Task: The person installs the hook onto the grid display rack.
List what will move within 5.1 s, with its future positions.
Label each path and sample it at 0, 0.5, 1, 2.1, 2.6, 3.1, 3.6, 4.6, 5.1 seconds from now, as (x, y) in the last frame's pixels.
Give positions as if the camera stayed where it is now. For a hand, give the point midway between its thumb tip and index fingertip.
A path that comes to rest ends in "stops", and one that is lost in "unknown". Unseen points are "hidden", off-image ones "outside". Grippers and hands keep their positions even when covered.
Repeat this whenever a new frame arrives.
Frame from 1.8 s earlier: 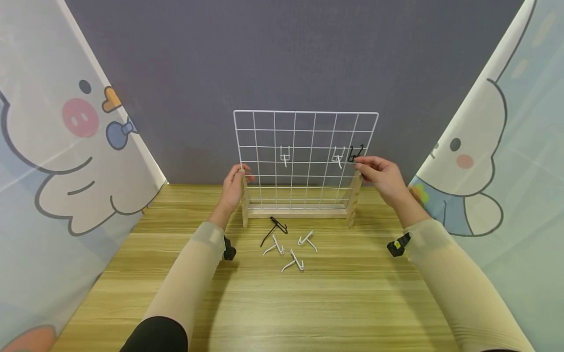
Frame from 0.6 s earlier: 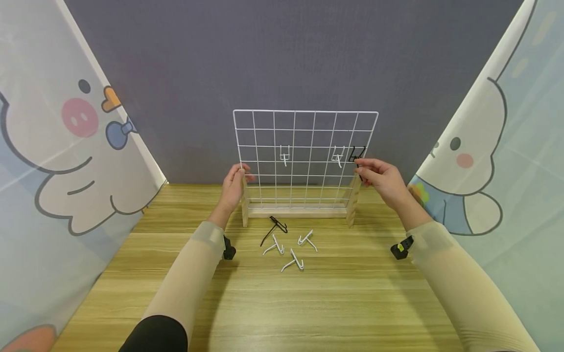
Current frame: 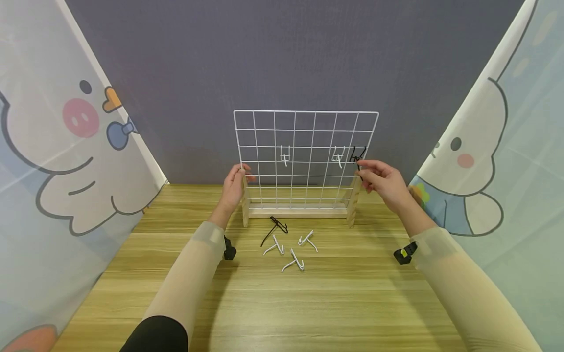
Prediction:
white metal hook: (308, 240) (308, 240) (308, 240) (308, 240) (307, 238) (307, 238) (307, 239) (313, 218) (313, 197)
right hand: (361, 168) (368, 180) (358, 205) (315, 248) (312, 249) (309, 250) (310, 251) (313, 225) (313, 206)

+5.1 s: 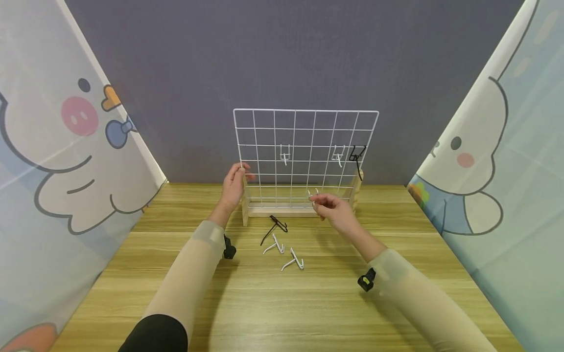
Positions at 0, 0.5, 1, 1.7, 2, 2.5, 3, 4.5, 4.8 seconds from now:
white metal hook: (313, 197) (305, 178) (301, 165) (301, 165) (300, 166) (302, 167) stops
right hand: (313, 205) (303, 186) (298, 173) (298, 172) (298, 172) (300, 172) (301, 172) (306, 247) (304, 252)

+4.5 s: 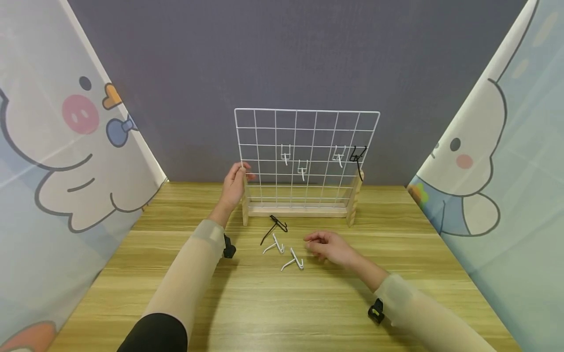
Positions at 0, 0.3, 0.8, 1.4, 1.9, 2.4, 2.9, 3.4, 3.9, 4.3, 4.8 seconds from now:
right hand: (306, 247) (304, 252) (301, 264) (300, 269) (303, 264) (303, 262) (302, 261) (310, 268) (303, 275) stops

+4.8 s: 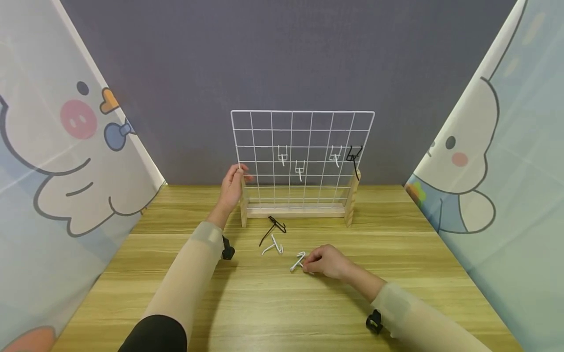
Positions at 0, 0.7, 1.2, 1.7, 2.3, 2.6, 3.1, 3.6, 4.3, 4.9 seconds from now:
white metal hook: (299, 262) (300, 256) (306, 241) (310, 222) (321, 172) (322, 153) (321, 137) stops
right hand: (304, 275) (305, 268) (309, 251) (312, 231) (322, 180) (322, 158) (321, 141) stops

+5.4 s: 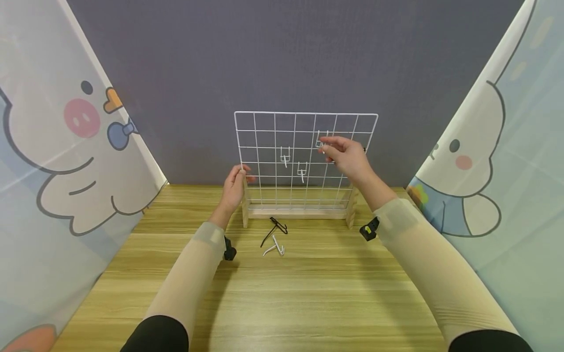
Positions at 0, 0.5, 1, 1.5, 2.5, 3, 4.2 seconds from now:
right hand: (323, 141) (335, 144) (344, 168) (330, 211) (286, 246) (279, 253) (281, 254)

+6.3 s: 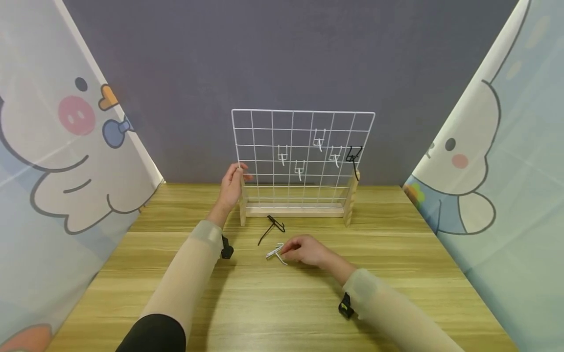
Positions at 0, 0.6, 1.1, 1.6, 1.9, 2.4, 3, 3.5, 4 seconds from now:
white metal hook: (276, 252) (276, 252) (276, 252) (275, 252) (276, 251) (276, 248) (284, 244) (299, 231) (311, 217)
right hand: (280, 261) (278, 264) (278, 264) (279, 264) (280, 262) (281, 258) (286, 254) (303, 242) (314, 228)

